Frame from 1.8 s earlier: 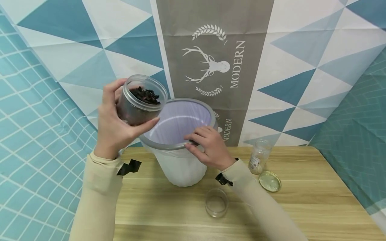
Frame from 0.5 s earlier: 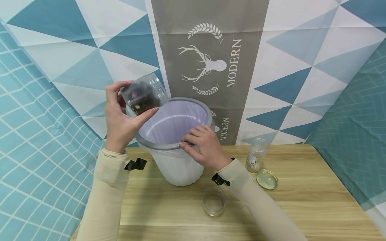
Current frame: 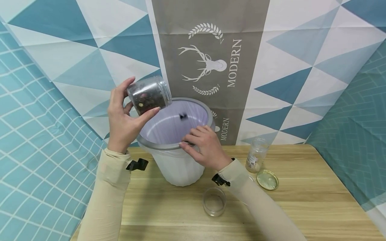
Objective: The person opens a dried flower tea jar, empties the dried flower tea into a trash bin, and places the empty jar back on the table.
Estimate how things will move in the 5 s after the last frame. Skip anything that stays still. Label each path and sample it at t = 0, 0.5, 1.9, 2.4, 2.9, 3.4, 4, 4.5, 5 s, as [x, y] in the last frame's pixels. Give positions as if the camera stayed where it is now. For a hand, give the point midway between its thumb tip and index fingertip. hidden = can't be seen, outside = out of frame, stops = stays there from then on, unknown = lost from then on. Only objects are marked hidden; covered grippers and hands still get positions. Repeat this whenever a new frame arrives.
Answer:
dark dried flower tea: [147, 99] [148, 100] [150, 100] [151, 101] [151, 102] [160, 109] [150, 105] stops

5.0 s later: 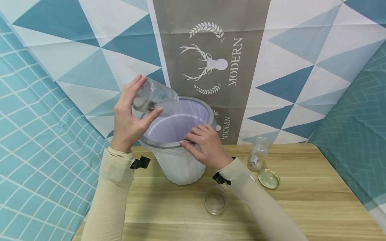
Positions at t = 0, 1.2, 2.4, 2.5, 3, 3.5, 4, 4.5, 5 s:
clear plastic tea jar: [156, 98] [156, 100] [163, 108] [168, 111] [199, 125] [223, 133] [240, 141] [247, 147] [249, 156]
left hand: [149, 92] [152, 95] [154, 109] [157, 111] [191, 129] [217, 139] [232, 146] [238, 152] [239, 160]
right hand: [179, 143] [178, 143] [185, 124] [187, 121] [206, 116] [228, 126] [245, 136] [252, 144] [251, 153]

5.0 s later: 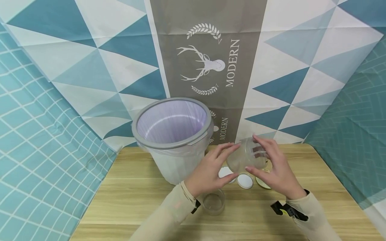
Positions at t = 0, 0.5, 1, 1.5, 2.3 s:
clear plastic tea jar: [246, 156] [243, 169] [239, 180] [237, 186] [236, 190]
left hand: [237, 161] [233, 173] [229, 182] [228, 189] [227, 193]
right hand: [248, 154] [240, 167] [234, 176] [230, 183] [228, 189]

